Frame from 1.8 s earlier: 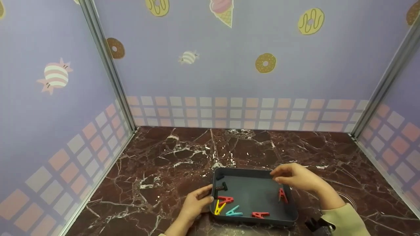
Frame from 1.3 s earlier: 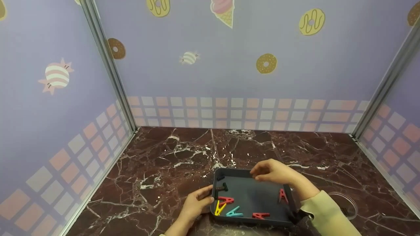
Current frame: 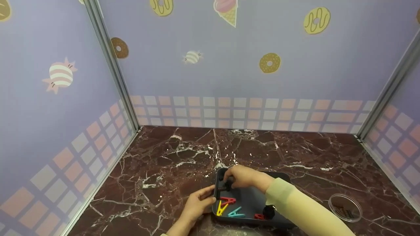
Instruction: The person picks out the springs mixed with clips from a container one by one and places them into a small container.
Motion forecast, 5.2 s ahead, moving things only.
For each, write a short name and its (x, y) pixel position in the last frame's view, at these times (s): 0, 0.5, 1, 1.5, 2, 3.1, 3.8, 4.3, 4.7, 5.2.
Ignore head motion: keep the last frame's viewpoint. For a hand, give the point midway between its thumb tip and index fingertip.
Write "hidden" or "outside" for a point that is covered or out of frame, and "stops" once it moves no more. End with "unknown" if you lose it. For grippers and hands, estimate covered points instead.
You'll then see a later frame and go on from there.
black spring: (228, 186) (231, 189) (233, 189) (239, 186) (250, 184) (285, 184) (314, 188) (336, 194) (342, 199) hidden
right hand: (226, 181) (229, 185) (233, 185) (239, 184) (247, 183) (282, 183) (310, 186) (332, 192) (338, 198) (338, 196)

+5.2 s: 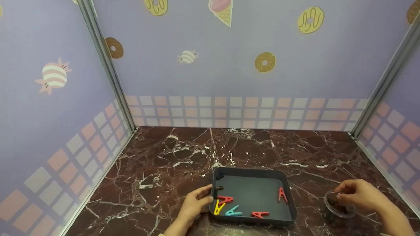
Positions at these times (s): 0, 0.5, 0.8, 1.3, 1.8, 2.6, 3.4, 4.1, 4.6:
right hand: (333, 193) (327, 186) (319, 181) (305, 175) (290, 169) (261, 165) (236, 167) (222, 178) (218, 186)

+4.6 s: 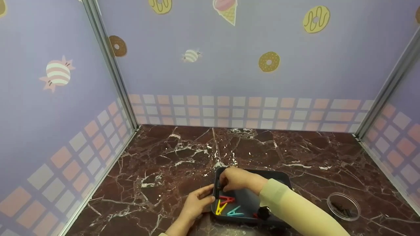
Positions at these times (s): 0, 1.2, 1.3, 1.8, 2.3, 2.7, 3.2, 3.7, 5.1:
brown spring: (222, 188) (227, 185) (229, 184) (242, 180) (256, 178) (269, 180) (293, 183) (315, 185) hidden
right hand: (220, 186) (227, 181) (228, 181) (239, 178) (253, 177) (266, 179) (289, 181) (311, 183) (337, 195)

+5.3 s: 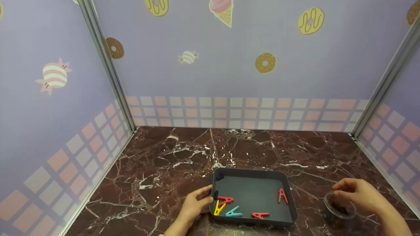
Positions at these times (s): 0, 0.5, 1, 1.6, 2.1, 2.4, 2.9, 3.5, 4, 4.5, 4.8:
right hand: (330, 189) (314, 177) (294, 172) (273, 169) (255, 166) (245, 164) (231, 168) (221, 175) (222, 178) stops

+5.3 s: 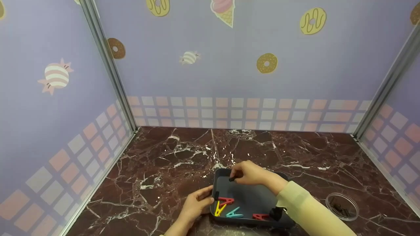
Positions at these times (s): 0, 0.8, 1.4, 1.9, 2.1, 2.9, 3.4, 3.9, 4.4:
black spring: (233, 178) (254, 179) (274, 179) (294, 180) (304, 180) (338, 195) hidden hidden hidden
right hand: (232, 177) (251, 178) (270, 177) (291, 178) (300, 179) (335, 194) (334, 193) (321, 183) (307, 174)

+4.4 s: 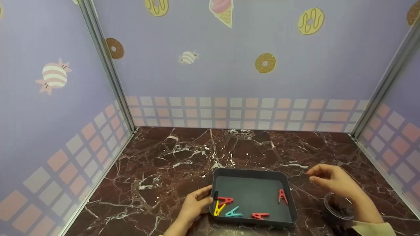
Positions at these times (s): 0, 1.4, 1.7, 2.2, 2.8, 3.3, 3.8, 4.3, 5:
black spring: (216, 195) (216, 195) (216, 195) (216, 195) (216, 195) (216, 196) (219, 196) (225, 193) (238, 187)
right hand: (306, 173) (249, 168) (238, 172) (224, 182) (217, 191) (219, 193) (219, 195) (226, 189) (237, 184)

